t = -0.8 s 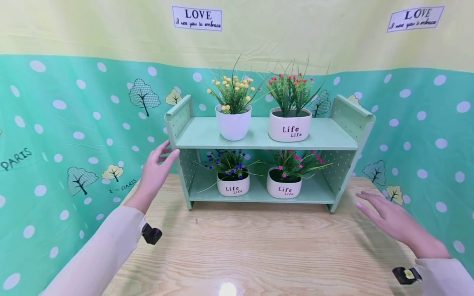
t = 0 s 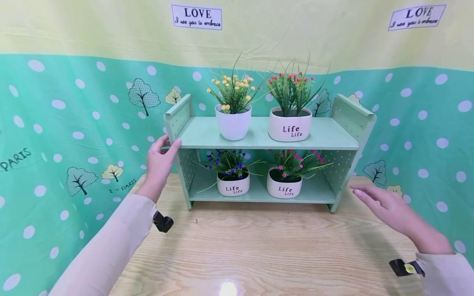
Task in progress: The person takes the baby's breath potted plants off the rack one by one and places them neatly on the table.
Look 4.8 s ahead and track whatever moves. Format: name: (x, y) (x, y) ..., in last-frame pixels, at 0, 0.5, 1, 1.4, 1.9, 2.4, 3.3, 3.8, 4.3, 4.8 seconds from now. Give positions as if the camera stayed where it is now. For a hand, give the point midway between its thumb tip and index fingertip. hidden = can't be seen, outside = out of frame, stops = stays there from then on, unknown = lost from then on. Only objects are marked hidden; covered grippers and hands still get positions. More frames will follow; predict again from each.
red flower plant in oval white pot: (290, 116) (290, 116) (290, 116) (290, 116) (290, 116) (291, 117) (292, 118) (296, 120) (305, 124) (319, 133)
right hand: (355, 190) (349, 175) (336, 154) (324, 135) (312, 115) unknown

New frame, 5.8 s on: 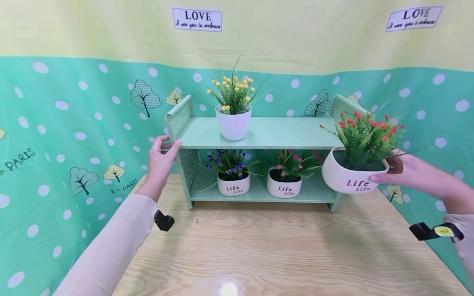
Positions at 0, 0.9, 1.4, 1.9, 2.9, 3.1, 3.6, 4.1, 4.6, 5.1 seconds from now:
red flower plant in oval white pot: (357, 160) (379, 194) (384, 208) (386, 214) (391, 225) stops
right hand: (371, 170) (397, 201) (403, 207) unknown

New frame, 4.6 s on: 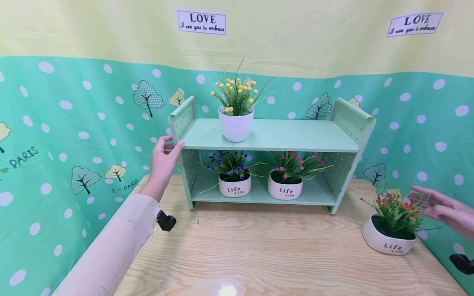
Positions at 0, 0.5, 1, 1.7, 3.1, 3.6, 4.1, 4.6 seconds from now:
yellow flower plant in round white pot: (236, 113) (236, 113) (236, 113) (236, 113) (236, 113) (236, 114) (239, 115) (246, 116)
right hand: (412, 195) (401, 176) (377, 159) (319, 131) (245, 111) (238, 114) (241, 113) (248, 117)

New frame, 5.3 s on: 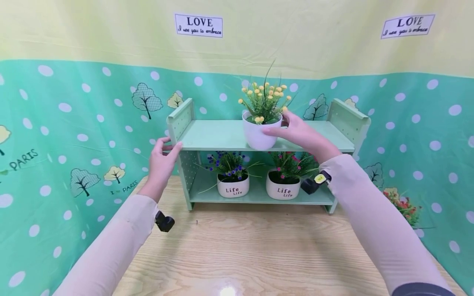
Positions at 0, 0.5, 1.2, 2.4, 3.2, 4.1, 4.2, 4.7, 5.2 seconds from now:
yellow flower plant in round white pot: (262, 119) (280, 126) (307, 141) (348, 181) (338, 211) (335, 220) stops
right hand: (269, 124) (284, 132) (312, 154) (361, 196) (353, 218) (347, 227) (348, 228) (346, 227) (357, 218)

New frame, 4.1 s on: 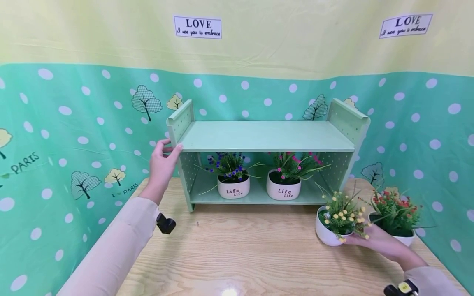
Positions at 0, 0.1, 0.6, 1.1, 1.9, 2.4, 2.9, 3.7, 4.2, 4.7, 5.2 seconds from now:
left hand: (172, 140) (172, 140) (172, 140) (173, 140) (173, 140) (173, 141) (173, 140) (172, 140) (170, 142) (186, 148) (231, 174)
right hand: (348, 227) (349, 227) (346, 227) (358, 217) (373, 171) (371, 148) (358, 144) (355, 145) stops

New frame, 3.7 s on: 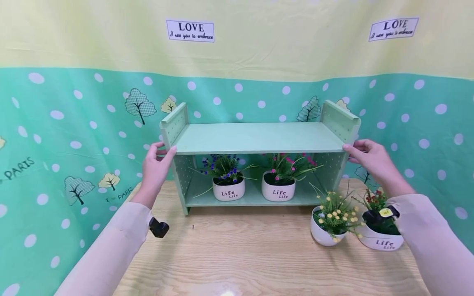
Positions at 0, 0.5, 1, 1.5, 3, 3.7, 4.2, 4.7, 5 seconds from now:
left hand: (166, 143) (164, 144) (180, 150) (225, 176) (266, 182) (270, 180) (270, 181) (272, 185) (271, 190)

